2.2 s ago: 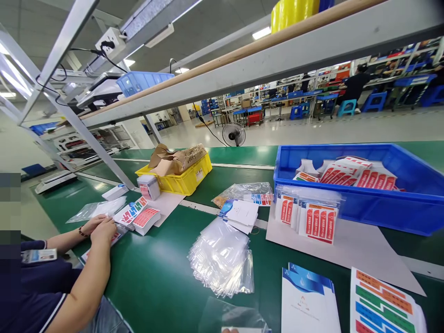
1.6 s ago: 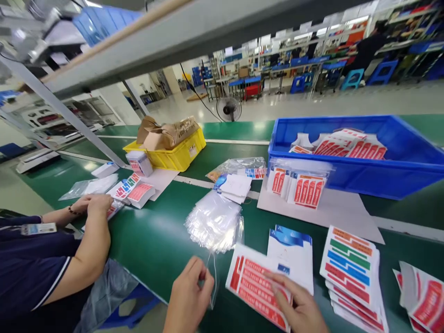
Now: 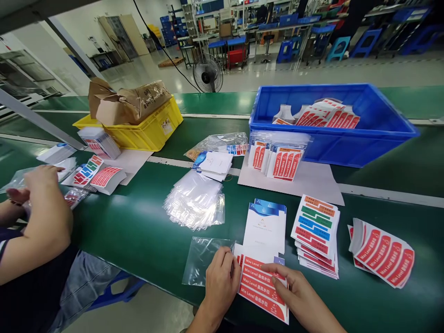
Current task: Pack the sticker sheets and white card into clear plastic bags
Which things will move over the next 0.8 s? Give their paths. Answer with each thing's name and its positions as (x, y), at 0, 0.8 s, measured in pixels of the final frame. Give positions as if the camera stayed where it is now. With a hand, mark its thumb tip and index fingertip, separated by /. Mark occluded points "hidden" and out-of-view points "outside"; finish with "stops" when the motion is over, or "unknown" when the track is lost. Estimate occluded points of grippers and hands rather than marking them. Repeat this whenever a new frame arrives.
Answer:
clear plastic bag: (207, 262) (211, 246)
bundle of sticker sheets and card: (262, 285) (250, 271)
right hand: (269, 272)/(257, 267) (258, 268)/(253, 261)

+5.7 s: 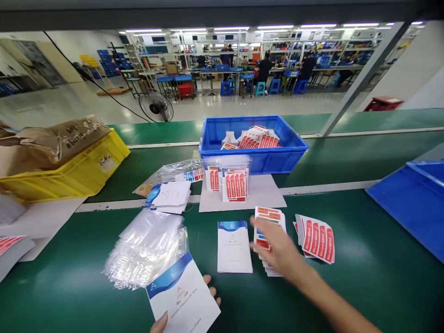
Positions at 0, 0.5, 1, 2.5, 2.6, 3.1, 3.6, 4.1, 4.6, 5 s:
white card with blue top: hidden hidden (217, 305) hidden (216, 298) (201, 312) outside (197, 285) (200, 291) (200, 291)
multicolored sticker sheet: (268, 227) (268, 233) (272, 228) hidden (242, 324) hidden hidden hidden hidden hidden
red sticker sheet: (318, 239) (318, 239) (318, 239) (320, 237) (323, 241) (197, 320) (194, 315) (191, 311) outside outside
clear plastic bag: hidden hidden hidden hidden hidden hidden (164, 242) (167, 256) (196, 269) (190, 292)
right hand: (252, 248)/(250, 226) (269, 211)/(273, 213) (278, 203)/(275, 204) (334, 262)/(327, 254) (328, 276)/(322, 267) (225, 315)/(216, 275) (206, 326)/outside (211, 303)/(209, 271) (209, 303)/(209, 319) (208, 322)/outside

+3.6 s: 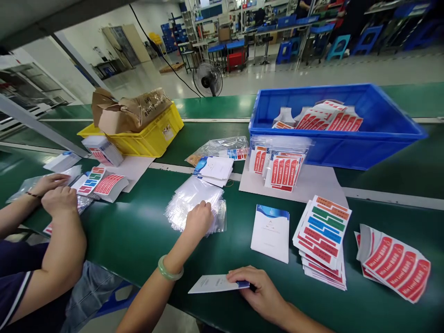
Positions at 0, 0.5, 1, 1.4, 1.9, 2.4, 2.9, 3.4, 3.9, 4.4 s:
white card with blue top: (219, 283) (233, 249) (237, 255) (237, 255) (237, 255) (274, 268) (267, 269) (262, 267) hidden hidden
red sticker sheet: (238, 275) (235, 270) (236, 290) (236, 290) (236, 290) (269, 302) (273, 304) (266, 299) (254, 288) (241, 284)
clear plastic bag: (207, 205) (209, 217) (232, 236) (225, 251) (222, 274) (214, 264) (212, 287) (215, 276) (219, 273) (237, 280)
left hand: (208, 211)/(210, 212) (209, 224)/(208, 231) (237, 270)/(237, 278) (220, 270)/(222, 281) (211, 274)/(211, 288) (231, 270)/(233, 282) (240, 275)/(242, 285) (243, 276)/(244, 287) (240, 271)/(240, 283) (230, 266)/(232, 288)
right hand: (237, 282)/(227, 283) (243, 268)/(243, 242) (241, 267)/(240, 279) (238, 280)/(241, 295) (247, 269)/(249, 281) (277, 293)/(267, 277) (278, 288)/(266, 282) (272, 281)/(263, 279) (265, 279)/(257, 260) (266, 315)/(276, 260)

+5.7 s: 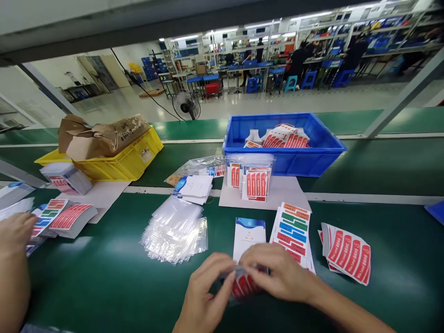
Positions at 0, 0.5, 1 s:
red sticker sheet: (244, 283) (252, 181) (252, 179)
clear plastic bag: (244, 280) (252, 178) (252, 176)
right hand: (249, 261)/(246, 268) (251, 183)/(239, 172) (241, 268)/(237, 243)

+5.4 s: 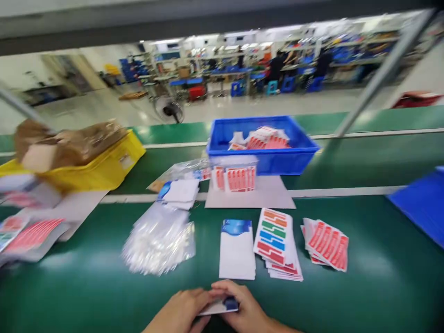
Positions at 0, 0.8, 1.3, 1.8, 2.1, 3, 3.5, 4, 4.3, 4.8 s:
white card with blue top: (221, 305) (211, 285) (206, 275) (204, 288) (204, 288) (204, 288) (204, 288) (263, 264) (252, 262) (233, 260)
red sticker sheet: hidden (203, 302) (206, 302) (206, 318) (206, 318) (206, 318) (206, 318) (256, 289) (247, 296) (229, 291)
clear plastic bag: hidden (170, 240) (171, 251) (190, 295) (193, 291) (196, 292) (201, 312) (212, 297) (179, 305) (198, 298)
left hand: (207, 323)/(215, 316) (170, 240)/(172, 244) (172, 266)/(173, 261) (215, 313)/(214, 331) (219, 314)/(215, 332) (195, 312)/(197, 327) (186, 314)/(186, 330) (204, 300)/(205, 315) (164, 303)/(170, 308) (163, 300)/(164, 313)
right hand: (214, 315)/(207, 292) (221, 312)/(215, 306) (225, 307)/(218, 292) (218, 312)/(210, 316) (221, 305)/(220, 324) (223, 313)/(228, 330) (229, 298)/(230, 313) (277, 299)/(268, 282) (270, 293)/(254, 282) (243, 281)/(241, 291)

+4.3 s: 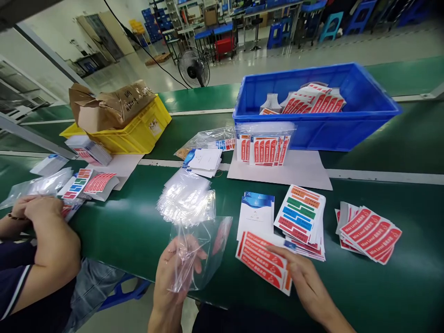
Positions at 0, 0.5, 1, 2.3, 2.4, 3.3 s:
white card with blue top: (274, 234) (252, 227) (254, 260) (256, 254) (256, 255) (237, 248)
red sticker sheet: (264, 261) (246, 253) (254, 262) (253, 282) (252, 282) (232, 272)
clear plastic bag: (200, 252) (216, 250) hidden (205, 260) (206, 260) (209, 244)
right hand: (286, 262)/(270, 249) (259, 246)/(256, 253) (264, 267)/(258, 246) (260, 279)/(252, 278) (260, 276)/(251, 277) (248, 265)/(240, 266)

